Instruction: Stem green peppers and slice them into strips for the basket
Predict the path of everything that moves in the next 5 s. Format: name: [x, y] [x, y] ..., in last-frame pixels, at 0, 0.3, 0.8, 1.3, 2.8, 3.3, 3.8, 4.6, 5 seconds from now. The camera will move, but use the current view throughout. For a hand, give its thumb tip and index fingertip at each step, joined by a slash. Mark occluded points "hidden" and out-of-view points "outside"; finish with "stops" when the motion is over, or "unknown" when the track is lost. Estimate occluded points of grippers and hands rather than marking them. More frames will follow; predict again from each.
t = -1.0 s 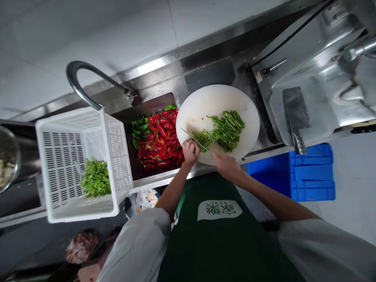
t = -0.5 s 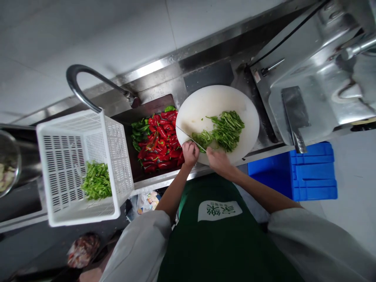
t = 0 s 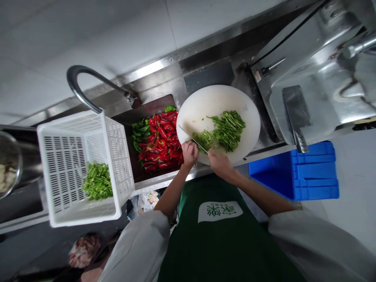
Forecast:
left hand: [195, 145]/[196, 144] [195, 145]/[195, 144] [195, 146]/[196, 144] [192, 145]/[192, 144] [191, 145]/[192, 144] [192, 144]/[194, 143] [192, 144]/[195, 142] [191, 143]/[195, 141] [194, 154]/[194, 153]

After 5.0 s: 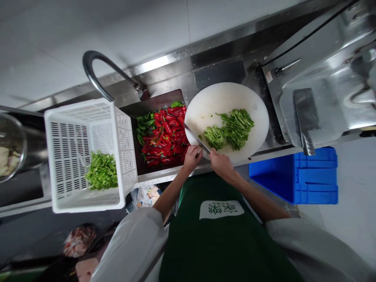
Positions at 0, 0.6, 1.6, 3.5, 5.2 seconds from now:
black-handled cleaver: [199, 140] [212, 141] [248, 125] [96, 180] [255, 155]
pile of green pepper strips: [233, 129] [238, 126] [234, 129] [97, 167] [101, 149]
left hand: [200, 150]/[201, 149] [239, 161]/[246, 145] [234, 126]/[221, 118] [83, 175]/[70, 172] [184, 136]/[189, 130]
right hand: [211, 155]/[211, 154] [240, 157]/[239, 150] [260, 143]/[259, 145] [112, 191]/[118, 188] [250, 168]/[253, 173]

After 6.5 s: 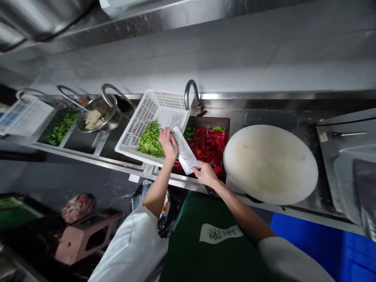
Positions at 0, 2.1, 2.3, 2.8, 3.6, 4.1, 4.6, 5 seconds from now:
black-handled cleaver: [186, 154] hidden hidden hidden [277, 165] stops
plump green pepper: hidden hidden hidden hidden [221, 144] [274, 165] [247, 170] [201, 195]
long curved green pepper: hidden hidden hidden hidden [213, 148] [231, 143] [258, 154] [258, 154]
slim green pepper: hidden hidden hidden hidden [224, 157] [237, 145] [266, 162] [266, 162]
left hand: [172, 134]/[171, 127] [184, 139]/[177, 136] unknown

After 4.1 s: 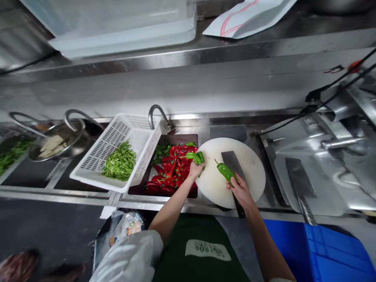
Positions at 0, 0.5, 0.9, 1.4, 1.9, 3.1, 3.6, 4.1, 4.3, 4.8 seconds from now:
plump green pepper: [226, 172] [205, 179] [161, 213] [110, 264] outside outside outside outside outside outside
long curved green pepper: [195, 157] [217, 165] stops
slim green pepper: [200, 158] [223, 170] stops
left hand: [207, 164]/[204, 162] [214, 180]/[211, 175] [168, 211]/[167, 206] [125, 253]/[123, 251] [90, 281]/[89, 280] [73, 281]/outside outside outside outside outside
right hand: [229, 177]/[226, 174] [210, 189]/[208, 178] [164, 212]/[171, 215] [109, 272]/[130, 261] outside outside outside unknown

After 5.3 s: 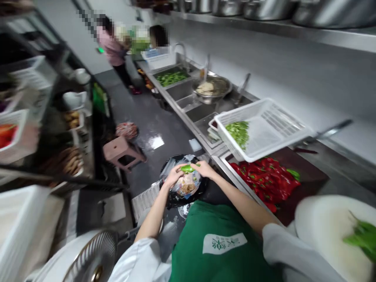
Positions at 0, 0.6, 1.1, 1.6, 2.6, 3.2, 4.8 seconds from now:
plump green pepper: [187, 168] [267, 198] [341, 240] [360, 256] stops
long curved green pepper: [363, 235] [363, 235] [363, 235] [373, 214] [206, 182] [193, 174] [180, 175]
left hand: [185, 172]/[186, 166] [262, 195]/[270, 196] [339, 212]/[339, 214] [372, 226]/[370, 220] [207, 181]/[205, 183] [189, 171]/[183, 174] [182, 178]/[183, 171]
right hand: [189, 165]/[196, 171] [283, 199]/[275, 206] [362, 260]/[352, 256] outside [211, 181]/[218, 189] [206, 174]/[208, 185] [195, 177]/[193, 179]

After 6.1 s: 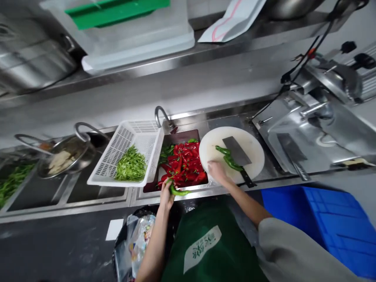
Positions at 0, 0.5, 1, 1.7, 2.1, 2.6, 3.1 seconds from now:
long curved green pepper: [176, 190] [220, 162] stops
slim green pepper: [223, 150] [218, 149] [189, 174] [116, 257] outside outside hidden
left hand: [173, 181]/[170, 179] [218, 153]/[213, 148] [180, 163]/[181, 170] [104, 252]/[110, 259] outside outside unknown
right hand: [209, 168]/[207, 167] [226, 151]/[227, 147] [192, 175]/[193, 174] [118, 259]/[126, 252] outside outside [146, 214]/[146, 214]

